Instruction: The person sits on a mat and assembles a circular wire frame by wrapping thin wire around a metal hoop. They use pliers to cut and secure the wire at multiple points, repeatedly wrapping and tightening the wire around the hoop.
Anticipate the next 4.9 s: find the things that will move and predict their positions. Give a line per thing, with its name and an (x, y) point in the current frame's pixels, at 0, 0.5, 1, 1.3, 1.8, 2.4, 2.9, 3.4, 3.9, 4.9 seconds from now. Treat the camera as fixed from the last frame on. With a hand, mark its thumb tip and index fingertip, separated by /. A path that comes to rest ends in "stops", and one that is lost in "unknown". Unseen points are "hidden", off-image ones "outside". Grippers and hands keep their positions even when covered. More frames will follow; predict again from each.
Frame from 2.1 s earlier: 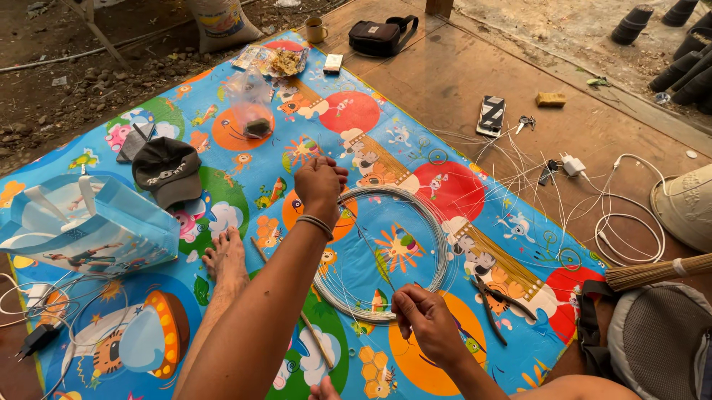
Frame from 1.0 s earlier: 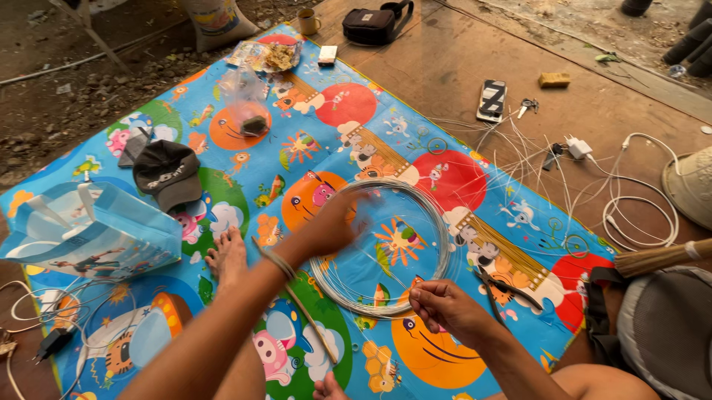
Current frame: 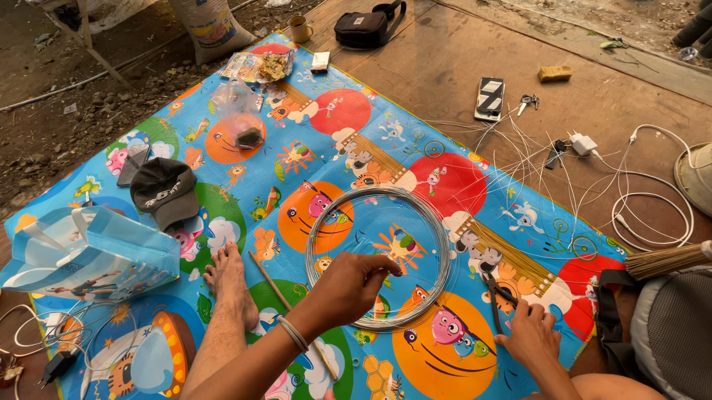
black-handled pliers: (496, 298) (473, 340) (417, 305) (416, 301) (417, 299) (417, 296) (442, 280) (510, 315) stops
thin silver wire strand: (400, 272) (400, 265) (397, 261) (399, 261) (397, 261) (399, 262) (395, 263) (392, 255) hidden hidden
left hand: (386, 274)/(397, 274) (389, 266)/(398, 267) (387, 262)/(393, 265) (386, 262)/(394, 264) (384, 264)/(394, 264) (386, 267)/(396, 267) (384, 264)/(392, 266) (384, 266)/(390, 265) (379, 262)/(383, 260) (410, 349)/(428, 326)
right hand: (496, 341)/(522, 305) (485, 344)/(468, 340) (428, 312)/(409, 312) (428, 307)/(408, 310) (430, 304)/(409, 308) (424, 307)/(412, 320) (449, 297)/(442, 304) (447, 301)/(470, 275) (258, 397)/(239, 323) (590, 228)/(573, 238)

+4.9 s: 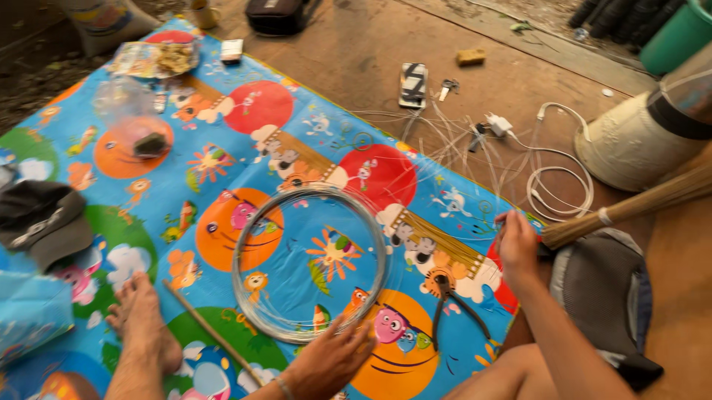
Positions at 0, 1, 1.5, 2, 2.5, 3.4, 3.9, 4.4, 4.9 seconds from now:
left hand: (355, 365)/(371, 336) (299, 326)/(311, 298) (350, 337)/(366, 309) (310, 328)/(317, 311) (290, 308)/(284, 302) (227, 382)/(229, 352) outside/(346, 323) (355, 284)/(331, 265) (371, 274)/(366, 271)
right hand: (512, 212)/(498, 223) (486, 254)/(492, 246) (475, 243)/(479, 241) (438, 272)/(439, 264) (445, 272)/(446, 267) (478, 244)/(480, 239) (358, 344)/(361, 327) (387, 275)/(386, 258) (396, 263)/(386, 252)

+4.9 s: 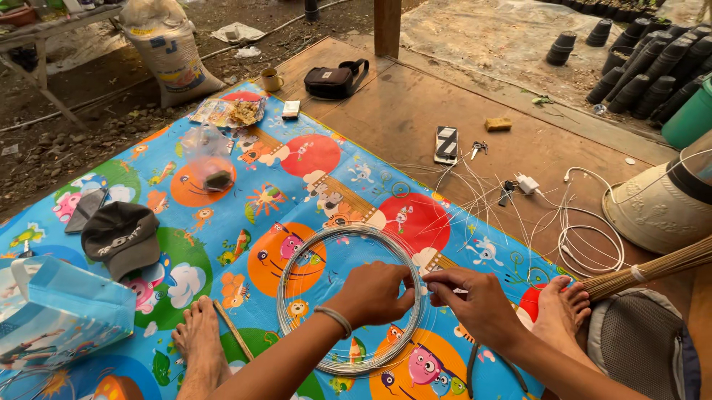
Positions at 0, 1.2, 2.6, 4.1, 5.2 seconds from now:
thin silver wire strand: (423, 284) (421, 262) (427, 278) (420, 295) (373, 288)
left hand: (413, 294)/(407, 292) (412, 260)/(421, 259) (421, 280)/(418, 278) (415, 294)/(412, 293) (407, 289)/(403, 286)
right hand: (435, 287)/(426, 277) (440, 278)/(433, 267) (435, 280)/(431, 278) (424, 294)/(424, 300) (441, 282)/(441, 280)

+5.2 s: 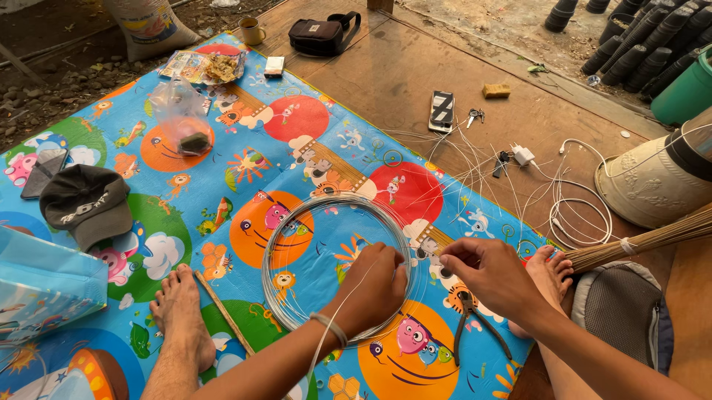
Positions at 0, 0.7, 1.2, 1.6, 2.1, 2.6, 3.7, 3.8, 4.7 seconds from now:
thin silver wire strand: (373, 267) (383, 250) (327, 277) (379, 285) (416, 262) (381, 259) (408, 258) (406, 262) (413, 269)
left hand: (410, 269)/(405, 265) (379, 254)/(376, 256) (333, 249)/(335, 251) (355, 271)/(354, 273) (390, 253)/(395, 258) (376, 227)/(379, 232) (405, 261)/(407, 263) (399, 262)/(400, 266) (405, 268)/(408, 278)
right hand: (445, 261)/(444, 258) (398, 240)/(395, 248) (344, 338)/(345, 325) (409, 301)/(413, 308) (452, 237)/(445, 242) (389, 277)/(382, 279) (412, 257)/(412, 254) (415, 260)/(410, 254) (419, 259)/(420, 247)

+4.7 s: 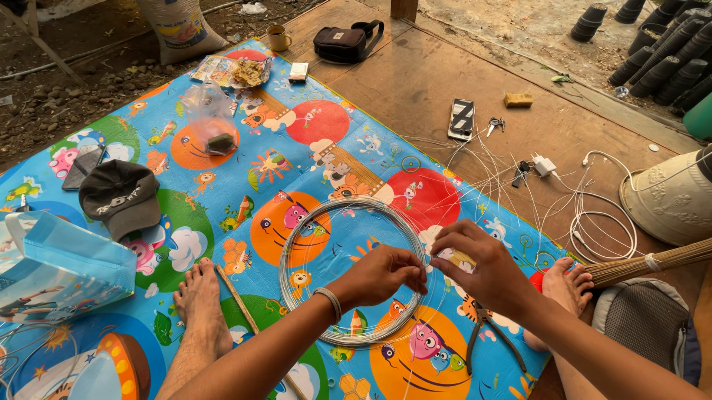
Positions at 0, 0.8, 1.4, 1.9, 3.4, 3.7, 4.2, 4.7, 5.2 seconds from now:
thin silver wire strand: (428, 272) (426, 255) (426, 252) (435, 257) (430, 261) (430, 256) (442, 278) (425, 267) (427, 259)
left hand: (421, 271)/(423, 281) (422, 254)/(422, 250) (425, 260)/(419, 260) (431, 261)/(429, 263) (427, 254)/(426, 259) (424, 259)/(418, 265) (437, 282)/(434, 284) (413, 270)/(414, 271) (423, 261)/(424, 262)
right hand: (435, 263)/(436, 251) (429, 267)/(429, 258) (443, 272)/(432, 258) (447, 271)/(441, 261) (434, 264)/(426, 269) (439, 263)/(439, 258) (443, 277)/(446, 282) (437, 267)/(429, 273) (436, 276)/(433, 252)

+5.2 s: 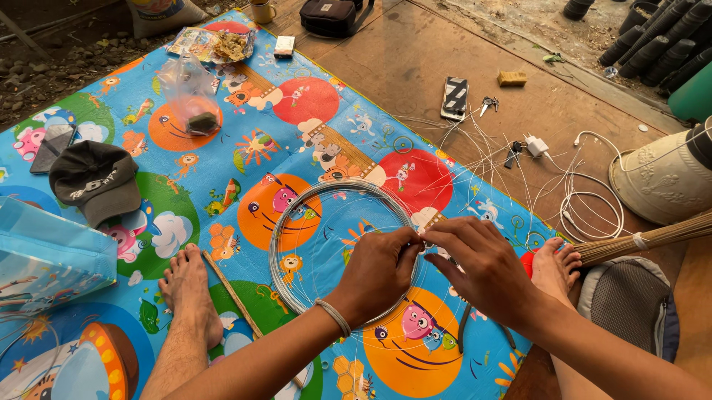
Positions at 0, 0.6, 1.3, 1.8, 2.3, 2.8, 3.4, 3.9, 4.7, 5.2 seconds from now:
thin silver wire strand: (423, 244) (439, 247) (426, 242) (428, 251) (423, 250) (421, 248) (420, 256) (428, 245) (428, 255) (425, 256)
left hand: (418, 246)/(420, 248) (426, 264)/(424, 261) (426, 248)/(421, 254) (422, 262)/(417, 258) (418, 248)/(410, 256) (410, 243)/(400, 251) (418, 255)/(413, 263) (426, 254)/(415, 259) (411, 271)/(424, 254) (406, 268)/(412, 259)
right hand: (432, 261)/(429, 236) (441, 239)/(438, 250) (436, 256)/(436, 240) (431, 263)/(426, 257) (428, 265)/(420, 252) (436, 257)/(435, 256) (428, 262)/(430, 252) (439, 242)/(432, 243) (427, 266)/(420, 266) (431, 257)/(423, 264)

